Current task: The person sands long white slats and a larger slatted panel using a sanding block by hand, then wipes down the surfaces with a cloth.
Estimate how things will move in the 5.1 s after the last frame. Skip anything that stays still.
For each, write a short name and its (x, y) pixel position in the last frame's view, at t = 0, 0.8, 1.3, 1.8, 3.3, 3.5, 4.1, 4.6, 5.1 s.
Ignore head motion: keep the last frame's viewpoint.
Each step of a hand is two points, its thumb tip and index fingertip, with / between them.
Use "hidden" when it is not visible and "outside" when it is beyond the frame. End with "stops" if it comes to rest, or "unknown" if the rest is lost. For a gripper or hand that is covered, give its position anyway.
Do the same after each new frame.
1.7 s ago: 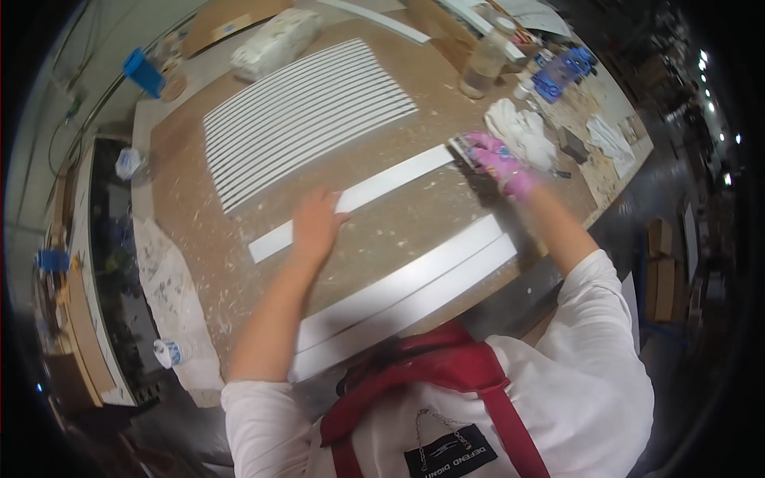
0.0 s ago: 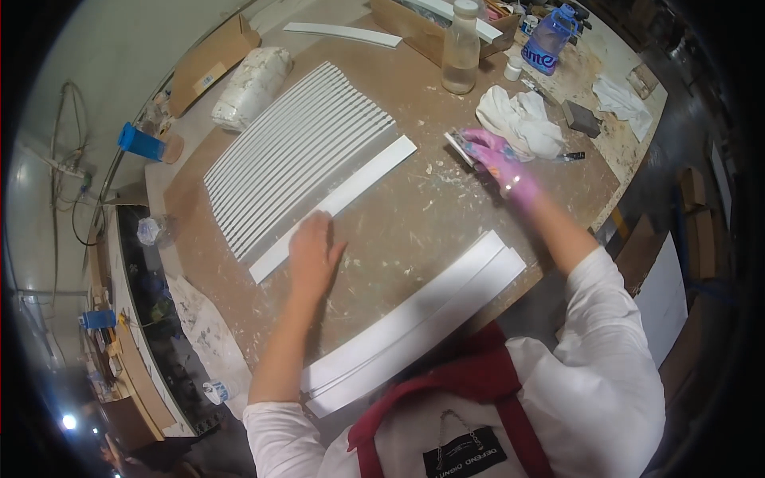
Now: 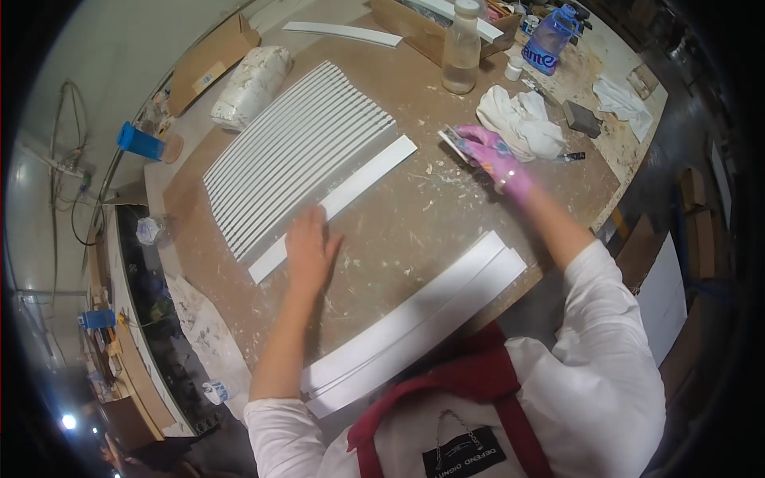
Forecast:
sanding block: (454, 146) (285, 257) (248, 261) (267, 297) (503, 184) (497, 184) (464, 149) (435, 171) (425, 135)
long white slats: (335, 202) (371, 235) (364, 228) (376, 194) (386, 300) (398, 309) (413, 311) stops
long white slats: hidden hidden hidden hidden hidden hidden (328, 197) (336, 214) (338, 223)
left hand: (336, 237)/(317, 207) (362, 252)/(347, 231) (361, 225)/(357, 216) (361, 222)/(349, 202) (373, 340)/(364, 311) (380, 334)/(371, 299) (329, 222)/(313, 199) (333, 234)/(319, 217) (338, 242)/(325, 224)
right hand: (461, 144)/(455, 132) (302, 260)/(285, 247) (261, 257)/(255, 252) (274, 292)/(270, 286) (516, 183)/(509, 169) (512, 186)/(506, 172) (473, 147)/(468, 133) (439, 166)/(438, 153) (426, 142)/(428, 129)

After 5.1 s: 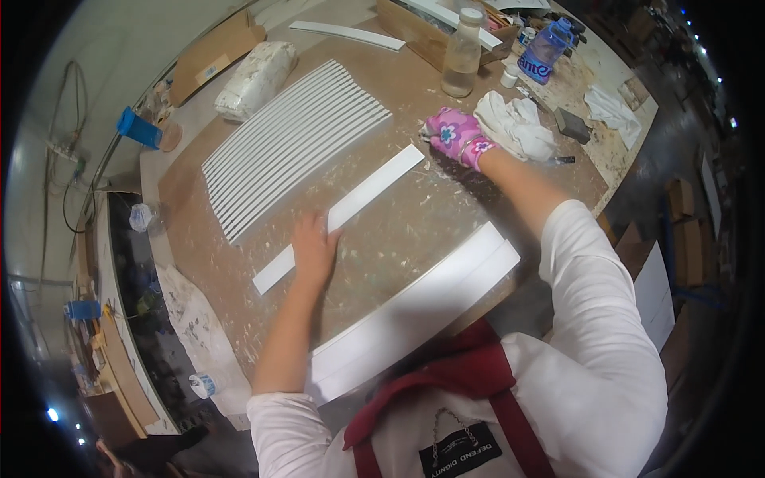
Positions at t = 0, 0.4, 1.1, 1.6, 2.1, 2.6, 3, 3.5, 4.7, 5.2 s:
sanding block: (428, 134) (395, 123) (246, 242) (251, 271) (405, 113) (449, 174) (503, 174) (489, 182) (439, 164) (432, 138)
long white slats: (338, 214) (345, 213) (358, 214) (381, 181) (347, 201) (336, 203) (374, 282) (397, 313) (411, 307) (411, 307)
left hand: (338, 232)/(326, 214) (345, 233)/(333, 215) (356, 212)/(351, 197) (352, 203)/(351, 195) (345, 220)/(333, 202) (335, 222)/(323, 202) (362, 323)/(346, 292) (395, 353)/(385, 312) (337, 219)/(326, 201) (340, 216)/(330, 200)
right hand: (429, 141)/(430, 128) (405, 130)/(401, 118) (255, 245)/(246, 242) (258, 263)/(253, 262) (410, 123)/(400, 109) (456, 170)/(451, 156) (513, 173)/(505, 158) (502, 184)/(497, 164) (444, 159)/(440, 146) (434, 140)/(433, 137)

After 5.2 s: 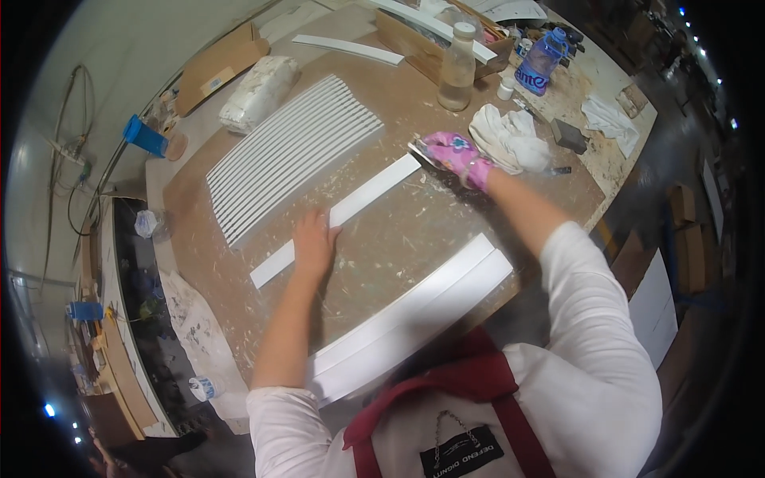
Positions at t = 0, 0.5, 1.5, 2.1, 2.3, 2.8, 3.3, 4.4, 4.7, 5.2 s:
sanding block: (423, 154) (325, 194) (245, 286) (417, 139) (431, 162) (479, 186) (480, 186) (415, 143) (413, 144) (389, 136)
long white slats: (337, 215) (356, 234) (359, 220) (347, 220) (344, 222) (339, 247) (400, 317) stops
left hand: (335, 231)/(326, 216) (361, 242)/(350, 226) (347, 219)/(344, 208) (346, 236)/(334, 218) (340, 240)/(330, 220) (336, 273)/(324, 249) (339, 268)/(322, 231) (315, 226)/(306, 206) (300, 225)/(285, 202) (314, 212)/(305, 194)
right hand: (424, 156)/(424, 153) (332, 202)/(320, 188) (257, 278)/(244, 275) (416, 145)/(409, 132) (438, 161)/(435, 147) (488, 186)/(481, 171) (487, 181)/(482, 168) (423, 141)/(417, 133) (421, 143)/(414, 135) (392, 138)/(394, 133)

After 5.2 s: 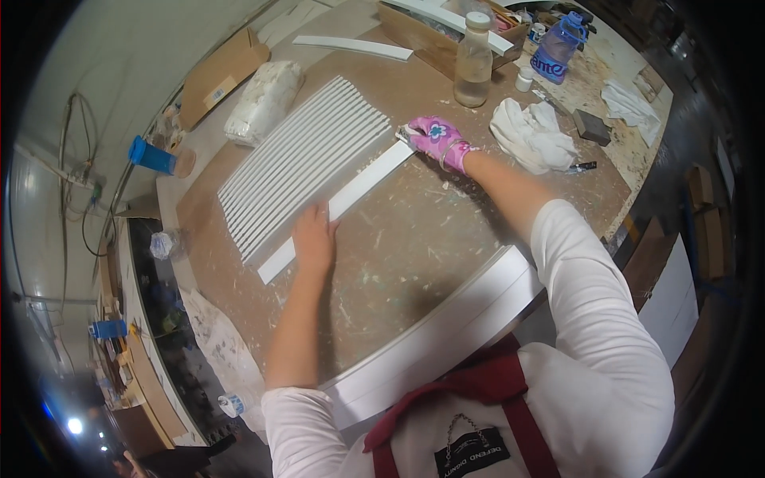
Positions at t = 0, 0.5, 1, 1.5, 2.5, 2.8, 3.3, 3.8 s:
sanding block: (408, 137) (430, 149) (284, 288) (256, 263) (435, 124) (443, 155) (487, 195) (488, 192)
long white slats: (337, 206) (351, 226) (370, 242) (353, 231) (361, 219) (352, 224) (376, 269) (407, 317)
left hand: (334, 223)/(323, 205) (352, 244)/(339, 228) (372, 243)/(361, 221) (361, 220)/(358, 205) (372, 227)/(364, 209) (355, 239)/(347, 218) (377, 287)/(365, 266) (318, 211)/(290, 186)
right hand: (410, 139)/(413, 134) (435, 146)/(432, 135) (296, 286)/(279, 276) (264, 260)/(256, 254) (434, 127)/(429, 119) (445, 151)/(443, 140) (499, 193)/(489, 179) (499, 187)/(491, 174)

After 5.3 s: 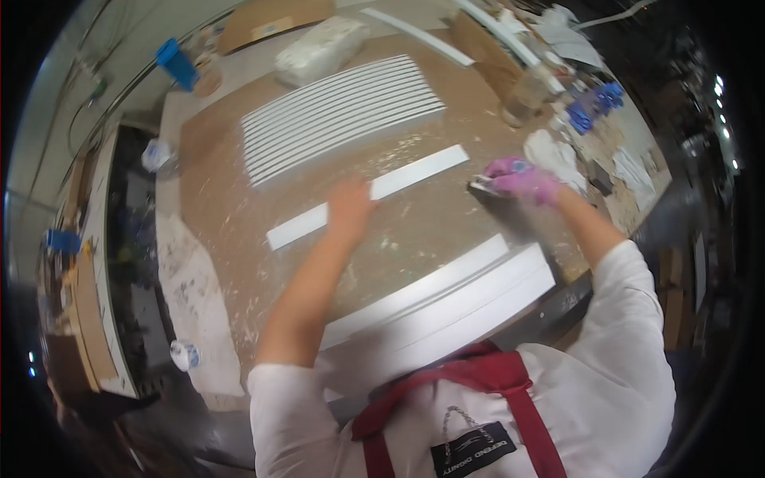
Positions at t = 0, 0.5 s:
sanding block: (484, 186) (260, 228)
long white slats: (372, 191) (395, 179)
left hand: (377, 205)/(368, 186) (387, 191)/(382, 183)
right hand: (483, 176)/(478, 170) (273, 228)/(275, 222)

